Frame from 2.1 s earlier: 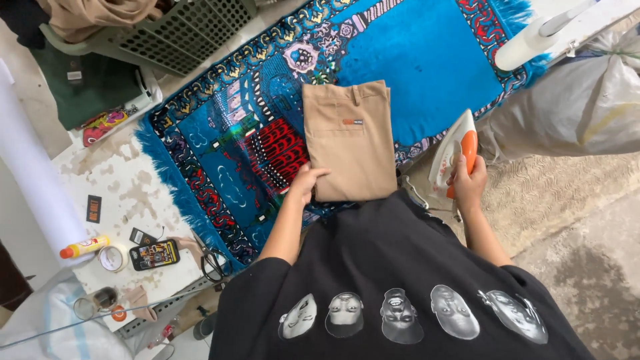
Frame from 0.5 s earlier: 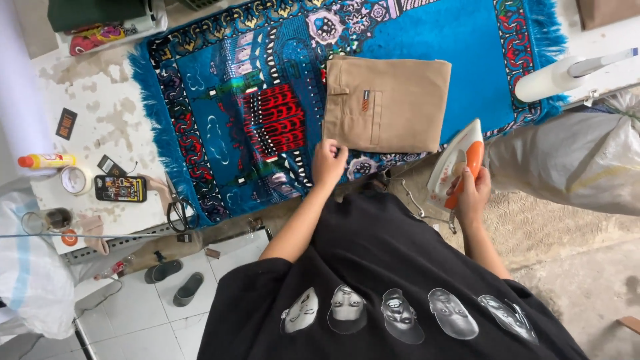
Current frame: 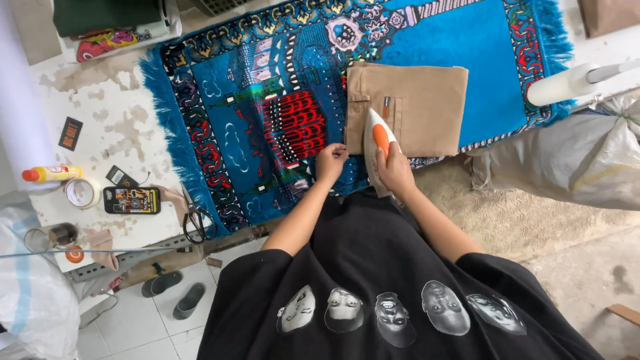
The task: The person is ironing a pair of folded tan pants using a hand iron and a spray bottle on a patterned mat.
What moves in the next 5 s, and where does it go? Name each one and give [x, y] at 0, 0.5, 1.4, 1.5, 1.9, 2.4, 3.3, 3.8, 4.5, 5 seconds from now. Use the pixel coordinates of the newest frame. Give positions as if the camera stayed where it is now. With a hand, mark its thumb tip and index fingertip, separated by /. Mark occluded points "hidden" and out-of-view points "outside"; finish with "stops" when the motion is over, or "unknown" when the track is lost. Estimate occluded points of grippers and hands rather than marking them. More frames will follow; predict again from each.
white and orange iron: [380, 152] [375, 152] [376, 150] [376, 157] [378, 141] [378, 132] [377, 135] [376, 152] [377, 157] [382, 147]
right hand: [378, 149]/[387, 154] [378, 144]/[383, 155] [377, 137]/[387, 141] [374, 149]/[380, 159] [376, 129]/[381, 142] [373, 116]/[382, 134] [373, 120]/[382, 138] [371, 150]/[382, 161] [369, 160]/[382, 170] [381, 140]/[392, 155]

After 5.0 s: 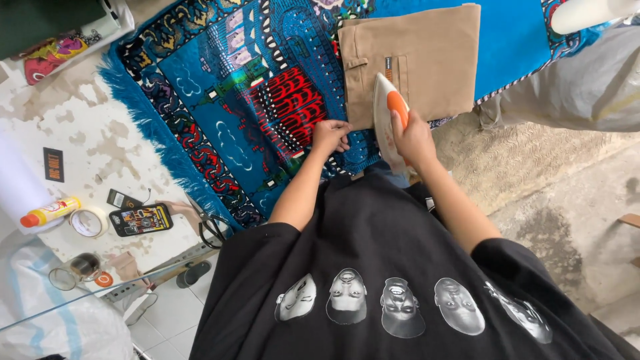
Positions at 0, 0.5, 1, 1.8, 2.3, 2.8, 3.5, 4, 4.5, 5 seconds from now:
white and orange iron: [393, 120] [384, 122] [387, 129] [392, 156] [386, 118] [390, 133] [385, 123] [396, 74] [391, 83] [486, 71]
right hand: [392, 113]/[404, 126] [377, 129]/[391, 138] [378, 139]/[395, 143] [380, 162]/[396, 165] [378, 119]/[394, 127] [375, 139]/[393, 144] [377, 125]/[389, 134] [396, 54]/[405, 70] [388, 67]/[403, 78] [501, 46]/[507, 63]

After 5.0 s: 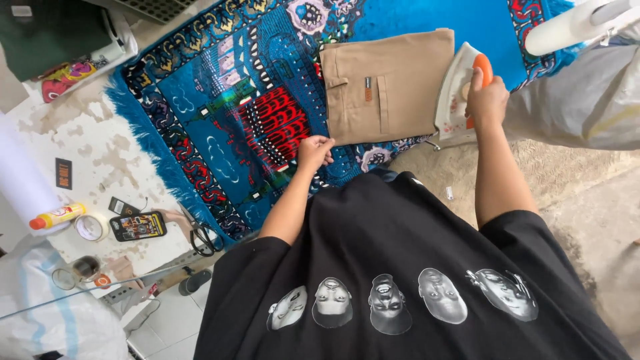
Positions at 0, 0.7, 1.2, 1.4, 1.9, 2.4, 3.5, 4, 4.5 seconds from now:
folded tan pants: [386, 88] [392, 88] [385, 60] [365, 60] [362, 69] stops
white and orange iron: [464, 92] [482, 143] [488, 147] [482, 149] [434, 135] [434, 101] [421, 114] [400, 131] [394, 129]
left hand: [335, 140]/[332, 142] [360, 104]/[349, 97] [375, 89]/[366, 73] [376, 115]/[376, 119] [373, 154]/[382, 125] [373, 163]/[378, 139] [357, 151]/[360, 126] [345, 151]/[343, 126] [342, 156]/[337, 133]
right hand: [476, 68]/[485, 84] [493, 138]/[494, 152] [500, 144]/[499, 158] [493, 147]/[494, 162] [433, 136]/[449, 136] [428, 112]/[443, 100] [417, 125]/[431, 111] [385, 146]/[403, 138] [380, 143]/[398, 134]

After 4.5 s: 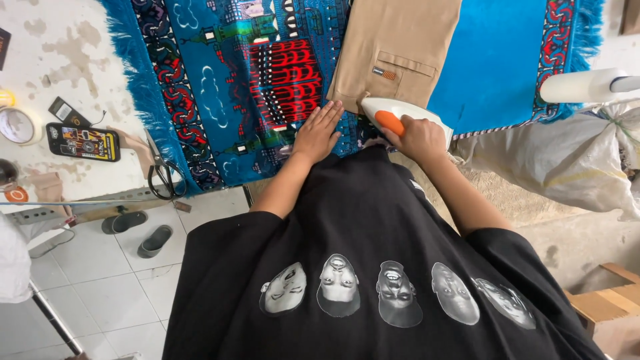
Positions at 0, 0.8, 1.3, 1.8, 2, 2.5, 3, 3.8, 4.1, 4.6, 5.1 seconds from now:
white and orange iron: [404, 122] [407, 130] [405, 133] [409, 133] [403, 130] [400, 129] [401, 130] [402, 135] stops
right hand: [386, 131]/[405, 129] [389, 138]/[407, 138] [388, 139]/[404, 142] [392, 140]/[408, 142] [382, 135]/[401, 136] [380, 135]/[399, 137] [380, 137]/[399, 138] [380, 140]/[402, 144] [386, 141]/[407, 145] stops

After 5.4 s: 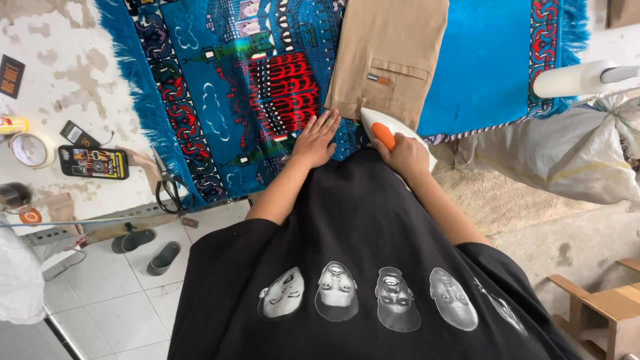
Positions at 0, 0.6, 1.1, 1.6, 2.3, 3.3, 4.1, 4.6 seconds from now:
folded tan pants: [388, 55] [388, 55] [388, 55] [388, 55] [388, 55] [388, 59] [333, 77] [300, 124]
white and orange iron: [395, 140] [402, 144] [400, 144] [419, 131] [472, 104] [496, 95] [503, 91] [503, 91]
left hand: [335, 146]/[340, 117] [335, 146]/[341, 117] [335, 146]/[341, 117] [334, 145]/[340, 116] [337, 126]/[340, 115] [344, 92]/[336, 81] [315, 109]/[295, 90] [298, 128]/[294, 101]
right hand: [376, 144]/[396, 147] [386, 149]/[404, 153] [382, 148]/[401, 152] [411, 130]/[430, 137] [472, 103]/[483, 106] [464, 107]/[502, 101] [416, 133]/[425, 123] [365, 84]/[359, 77]

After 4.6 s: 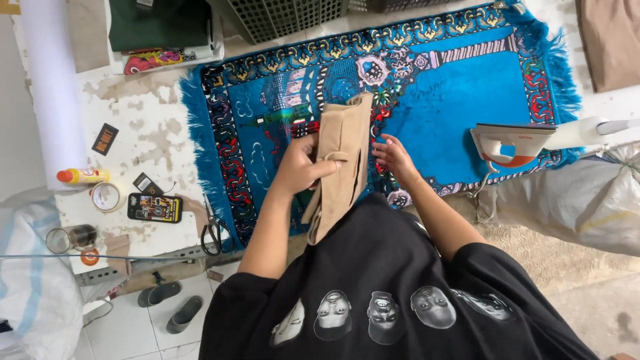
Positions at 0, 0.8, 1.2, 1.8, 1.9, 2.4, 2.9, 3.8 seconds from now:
folded tan pants: [340, 165] [369, 145] [393, 158] [460, 145] [502, 126] outside [560, 34] [560, 34]
left hand: [340, 166]/[337, 146] [307, 145]/[308, 123] [306, 128]/[312, 109] [429, 82]/[439, 66] [461, 69]/[470, 53] outside [486, 43]/[478, 40] [401, 168]/[388, 150]
right hand: [389, 139]/[383, 134] [450, 147]/[428, 133] [481, 136]/[443, 121] [540, 192]/[549, 166] [602, 185]/[610, 178] outside outside [534, 164]/[570, 152]

